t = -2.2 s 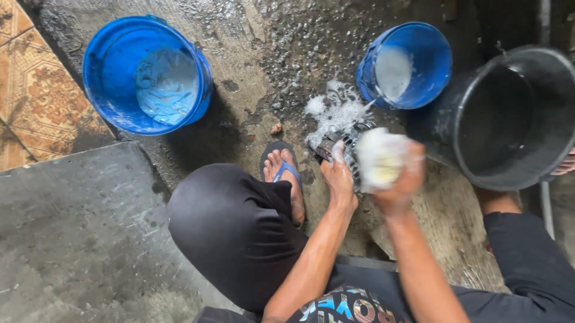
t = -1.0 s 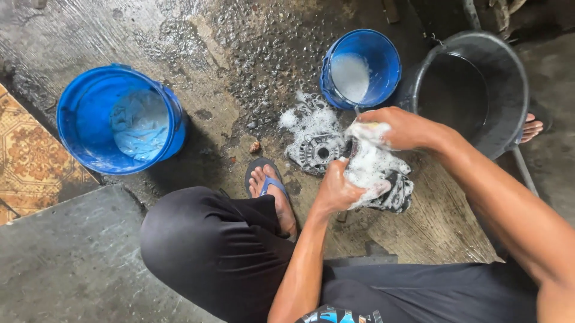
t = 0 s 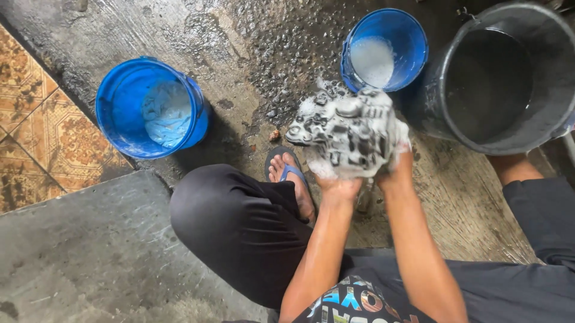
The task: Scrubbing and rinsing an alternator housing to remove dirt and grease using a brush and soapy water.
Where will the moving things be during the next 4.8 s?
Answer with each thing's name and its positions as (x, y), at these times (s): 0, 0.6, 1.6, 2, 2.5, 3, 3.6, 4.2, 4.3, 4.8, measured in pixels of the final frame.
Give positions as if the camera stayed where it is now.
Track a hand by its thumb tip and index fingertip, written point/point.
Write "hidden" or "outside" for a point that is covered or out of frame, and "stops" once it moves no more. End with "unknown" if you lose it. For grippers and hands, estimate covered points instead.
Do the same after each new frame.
alternator body with stator: (349, 135) (332, 137) (363, 144) (356, 151) (369, 163) (368, 160) (367, 159) (300, 123) (302, 113) (262, 87)
yellow sponge: (398, 139) (367, 151) (418, 131) (416, 106) (384, 117) (394, 109) (397, 102) (375, 79) stops
wooden-handled brush: (365, 199) (365, 199) (365, 199) (365, 199) (365, 199) (365, 199) (365, 199) (365, 199) (365, 199) (365, 187)
left hand: (340, 144)/(354, 132) (315, 141)/(330, 141) (348, 142)/(350, 143) (352, 142)/(350, 144) (354, 162)/(354, 150) (330, 163)/(340, 147) (324, 183)/(332, 144) (294, 134)/(285, 137) (294, 121)/(279, 129) (246, 83)/(242, 91)
right hand: (371, 132)/(363, 130) (354, 171)/(376, 152) (418, 124)/(405, 120) (393, 110)/(393, 93) (400, 139)/(393, 111) (383, 135)/(385, 115) (371, 96)/(388, 112) (379, 130)/(383, 126) (366, 169)/(369, 165) (359, 192)/(368, 185)

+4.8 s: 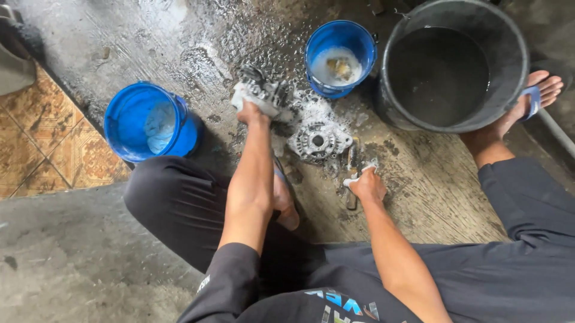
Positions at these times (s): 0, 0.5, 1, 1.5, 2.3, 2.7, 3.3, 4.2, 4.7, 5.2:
alternator body with stator: (261, 94) (254, 85) stops
flat alternator end cover: (319, 141) (319, 141) (319, 141) (323, 131) (324, 128) (330, 106) (330, 106) (317, 95) (308, 88) (302, 85)
wooden-handled brush: (352, 172) (373, 159) (357, 141) (349, 108) (332, 68) (344, 49) (352, 73) (350, 97) (330, 96) (337, 118)
small blue bucket: (340, 58) (340, 58) (340, 58) (340, 58) (340, 58) (347, 50) (344, 27) stops
left hand: (246, 92)/(246, 100) (241, 72)/(243, 84) (262, 99)/(247, 112) (326, 146)/(317, 111) (319, 153)/(310, 120) (335, 77)/(319, 78) (333, 80)/(315, 66) (323, 134)/(314, 100) (320, 137)/(311, 104) (315, 130)/(311, 102)
right hand: (355, 182)/(365, 176) (375, 171)/(378, 167) (359, 160)/(367, 153) (356, 130)/(360, 126) (340, 76)/(342, 74) (369, 58)/(363, 58) (367, 100)/(368, 90) (356, 114)/(357, 112) (335, 121)/(340, 120) (346, 134)/(344, 135)

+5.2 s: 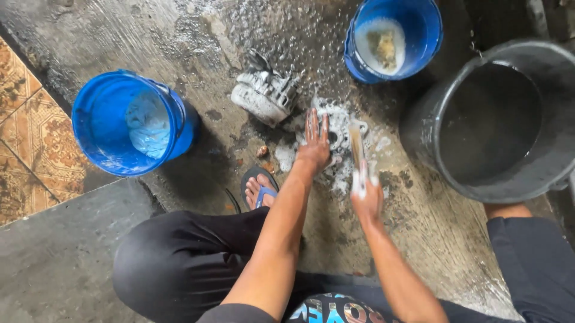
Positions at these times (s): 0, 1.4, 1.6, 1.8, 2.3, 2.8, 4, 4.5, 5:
wooden-handled brush: (358, 154) (349, 128) (363, 169) (363, 159) (363, 159) (363, 159) (358, 161) (353, 126) (356, 166)
left hand: (325, 148)/(325, 114) (324, 154)/(329, 124) (325, 153)/(329, 120) (328, 154)/(331, 119) (317, 153)/(331, 118) (326, 157)/(331, 120) (332, 160)/(328, 121) (336, 159)/(329, 127) (334, 162)/(329, 122)
right hand: (364, 171)/(360, 168) (344, 158)/(353, 162) (362, 184)/(363, 187) (385, 170)/(400, 165) (470, 133)/(476, 115) (433, 143)/(432, 152) (354, 175)/(357, 176) (354, 159)/(361, 158) (355, 184)/(360, 179)

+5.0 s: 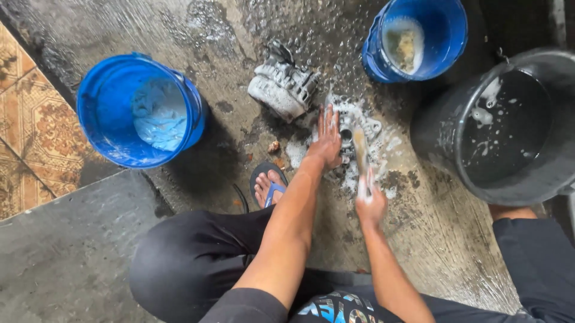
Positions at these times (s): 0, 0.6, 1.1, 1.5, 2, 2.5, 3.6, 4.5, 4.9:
flat alternator end cover: (349, 135) (348, 134) (348, 135) (349, 128) (351, 126) (352, 123) (331, 129) (332, 134) (332, 135)
wooden-handled brush: (361, 156) (356, 116) (362, 151) (364, 155) (401, 33) (405, 45) (342, 113) (351, 161) (351, 159)
left hand: (338, 151)/(335, 110) (334, 153)/(333, 114) (333, 150)/(332, 111) (342, 147)/(334, 107) (334, 143)/(356, 106) (353, 152)/(348, 101) (322, 155)/(314, 113) (322, 154)/(311, 114) (322, 157)/(312, 119)
right hand: (360, 175)/(366, 170) (357, 145)/(362, 144) (356, 173)/(362, 172) (359, 173)/(362, 178) (411, 54)/(416, 49) (422, 66)/(427, 73) (346, 145)/(352, 140) (351, 169)/(354, 174) (345, 168)/(351, 169)

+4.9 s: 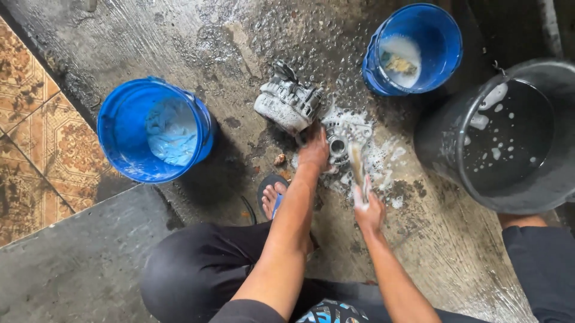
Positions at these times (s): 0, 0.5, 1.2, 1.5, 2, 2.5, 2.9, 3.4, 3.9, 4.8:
wooden-handled brush: (358, 169) (361, 132) (373, 150) (368, 146) (380, 148) (353, 120) (351, 117) (353, 121) (366, 158) (370, 165)
right hand: (352, 178)/(358, 179) (360, 150)/(367, 152) (371, 163)/(376, 161) (364, 161)/(373, 163) (379, 162)/(387, 155) (361, 147)/(367, 140) (355, 139)/(364, 143) (359, 145)/(363, 141) (360, 177)/(365, 177) (363, 178)/(372, 179)

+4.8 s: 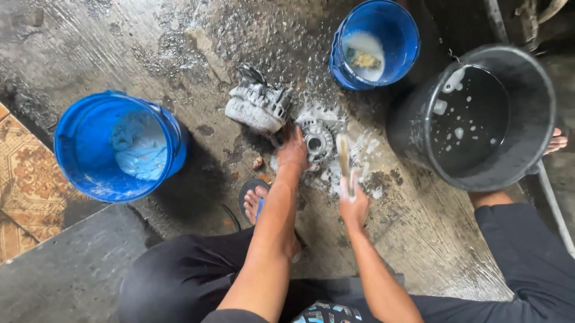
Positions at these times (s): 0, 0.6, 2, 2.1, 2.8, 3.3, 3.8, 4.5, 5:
flat alternator end cover: (315, 143) (325, 143) (325, 143) (325, 143) (322, 137) (313, 134) (313, 131) (314, 137) (317, 139)
wooden-handled brush: (345, 161) (382, 70) (383, 100) (386, 124) (350, 140) (327, 125) (329, 162) (321, 133) (332, 169)
small blue bucket: (375, 46) (375, 36) (358, 39) stops
left hand: (310, 164)/(295, 127) (356, 73)/(326, 49) (338, 96)/(318, 81) (334, 113)/(316, 88) (323, 133)/(292, 120) (305, 131)/(288, 126) (303, 125)/(286, 120) (304, 150)/(299, 110) (304, 151)/(298, 112)
right hand: (339, 175)/(348, 175) (397, 96)/(403, 92) (398, 126)/(386, 117) (402, 144)/(385, 136) (349, 164)/(354, 155) (326, 154)/(332, 145) (326, 176)/(330, 170) (322, 161)/(328, 161) (328, 180)/(336, 170)

